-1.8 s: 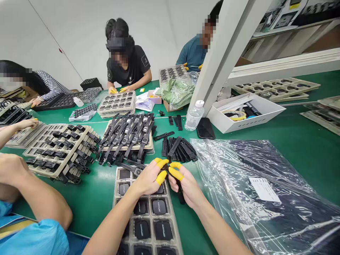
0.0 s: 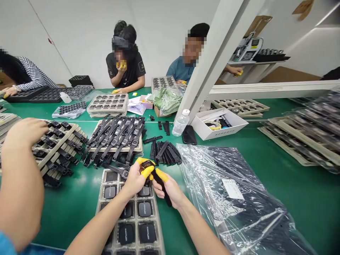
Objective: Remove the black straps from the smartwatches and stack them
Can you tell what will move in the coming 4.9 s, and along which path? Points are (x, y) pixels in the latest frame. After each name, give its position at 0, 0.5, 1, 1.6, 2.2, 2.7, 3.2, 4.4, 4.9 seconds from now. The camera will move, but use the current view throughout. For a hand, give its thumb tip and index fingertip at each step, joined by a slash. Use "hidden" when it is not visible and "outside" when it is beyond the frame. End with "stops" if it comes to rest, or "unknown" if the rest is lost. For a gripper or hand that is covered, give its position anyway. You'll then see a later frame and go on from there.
black smartwatch: (147, 165) (132, 156) (132, 156) (127, 155) (126, 154) (124, 154) (153, 171) (156, 174) (157, 176)
black watch strap: (163, 187) (150, 176) (149, 175) (146, 173) (145, 172) (143, 171) (156, 191) hidden hidden
left hand: (154, 166)/(152, 164) (137, 155)/(133, 154) (138, 155)/(135, 154) (133, 153)/(129, 153) (131, 152)/(127, 153) (131, 151)/(126, 152) (150, 174)/(160, 165) (156, 178)/(161, 171) (157, 180)/(162, 169)
right hand: (157, 168)/(156, 180) (151, 173)/(152, 183) (151, 172)/(153, 183) (151, 175)/(153, 183) (150, 175)/(153, 183) (161, 167)/(162, 174) (154, 172)/(157, 178) (155, 173)/(161, 181) unknown

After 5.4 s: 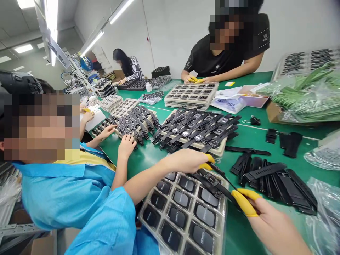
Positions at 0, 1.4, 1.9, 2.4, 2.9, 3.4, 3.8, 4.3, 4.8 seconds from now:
black smartwatch: (208, 163) (211, 177) (211, 177) (211, 177) hidden hidden hidden hidden hidden
black smartwatch: (208, 197) (208, 197) (208, 197) (209, 192) (232, 180) (226, 175) (229, 180) (230, 187) (231, 186)
black watch strap: hidden hidden (274, 181) outside (279, 204) (249, 203) (249, 206) (243, 211) (245, 209)
left hand: (199, 153)/(203, 150) (170, 153)/(169, 153) (174, 154)/(172, 154) (206, 197)/(207, 197) (229, 186)/(231, 183) (227, 177)/(238, 173) (228, 182)/(245, 179) (221, 186)/(244, 187) (222, 184)/(245, 187)
right hand: (235, 197)/(232, 194) (255, 188)/(248, 177) (262, 185)/(258, 179) (331, 203)/outside (289, 190)/(285, 188) (248, 184)/(241, 197) (241, 185)/(238, 194) (228, 189)/(228, 197) (231, 188)/(232, 196)

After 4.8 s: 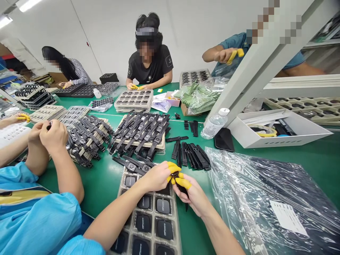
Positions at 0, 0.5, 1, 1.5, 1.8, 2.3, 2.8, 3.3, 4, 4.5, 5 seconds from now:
left hand: (169, 175)/(181, 172) (168, 177)/(180, 172) (170, 176)/(180, 171) (171, 175)/(181, 169) (172, 176)/(182, 169) (176, 177)/(182, 169) (174, 176)/(182, 171) (172, 174)/(183, 167) (172, 175)/(180, 173) (174, 178)/(178, 174) (174, 177)/(181, 172)
right hand: (173, 178)/(176, 183) (173, 179)/(175, 184) (176, 176)/(176, 180) (179, 174)/(176, 177) (178, 173)/(177, 178) (178, 173)/(177, 177) (178, 174)/(177, 175) (179, 173)/(178, 173) (179, 176)/(177, 175) (177, 175)/(178, 177) (177, 176)/(179, 178)

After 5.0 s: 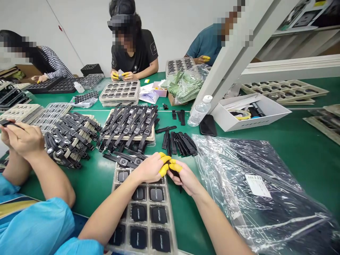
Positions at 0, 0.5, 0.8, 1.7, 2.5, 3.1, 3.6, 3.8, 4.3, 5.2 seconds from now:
black smartwatch: (168, 164) (166, 161) (160, 158) (146, 145) (147, 143) (165, 158) (166, 160) (167, 159) (169, 158) (170, 162)
black watch strap: (176, 175) (178, 174) (179, 176) (158, 159) (163, 164) (165, 173) (166, 175) (166, 175) (166, 173) hidden
left hand: (165, 167)/(171, 161) (167, 164)/(168, 156) (168, 161)/(165, 158) (153, 143)/(146, 142) (154, 143)/(150, 140) (162, 159)/(171, 151) (160, 161)/(173, 153) (161, 160)/(172, 153) (163, 161)/(173, 152) (169, 165)/(175, 156)
right hand: (168, 165)/(169, 167) (174, 157)/(171, 166) (171, 158)/(170, 167) (165, 162)/(167, 171) (173, 157)/(173, 165) (166, 160)/(169, 165) (167, 163)/(170, 167) (168, 162)/(170, 166) (171, 160)/(172, 162) (171, 160)/(174, 164)

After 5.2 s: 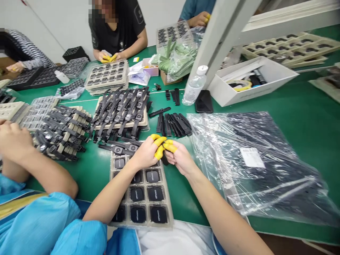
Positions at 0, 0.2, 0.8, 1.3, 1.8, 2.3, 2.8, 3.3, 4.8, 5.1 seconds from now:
black smartwatch: (162, 145) (161, 145) (160, 146) (156, 147) (142, 148) (143, 149) (143, 149) (149, 162) (152, 160) (152, 160)
black smartwatch: (135, 162) (135, 162) (135, 162) (135, 162) (135, 162) (135, 162) (135, 162) (135, 162) (137, 152) (156, 140)
black watch strap: hidden hidden hidden hidden hidden hidden hidden hidden (188, 130) (196, 129)
left hand: (162, 149)/(167, 139) (161, 148)/(169, 140) (162, 150)/(166, 135) (161, 151)/(164, 145) (136, 149)/(139, 146) (129, 146)/(134, 146) (130, 145)/(133, 145) (137, 155)/(141, 157) (138, 156)/(140, 151) (162, 140)/(156, 139)
right hand: (162, 144)/(167, 147) (162, 145)/(167, 149) (164, 147)/(164, 147) (164, 148)/(164, 146) (161, 152)/(165, 157) (160, 151)/(159, 152) (165, 154)/(159, 153) (171, 169)/(175, 170) (187, 130)/(185, 127) (194, 130)/(194, 125)

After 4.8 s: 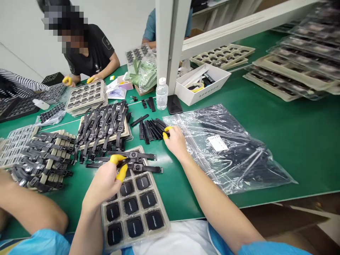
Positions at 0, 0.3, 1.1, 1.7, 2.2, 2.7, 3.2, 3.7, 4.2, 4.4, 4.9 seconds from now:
black smartwatch: (122, 164) (139, 149) (142, 154) (143, 151) (143, 152) (143, 152) (143, 151) (143, 151) (144, 151) (144, 151) (141, 151)
black watch strap: (166, 133) (169, 132) (151, 166) (151, 163) (152, 161) (152, 157) (153, 157) (151, 157) (151, 157) (152, 158) (152, 161)
left hand: (123, 167)/(125, 162) (143, 147)/(139, 147) (137, 158)/(147, 147) (139, 155)/(146, 146) stops
right hand: (165, 133)/(163, 131) (167, 132)/(167, 128) (140, 157)/(145, 162) (141, 152)/(147, 158) (142, 151)/(150, 157) (143, 149)/(150, 155) (143, 149)/(149, 155) (142, 149)/(148, 155) (142, 148)/(149, 155) (142, 147)/(149, 155) (142, 149)/(146, 155)

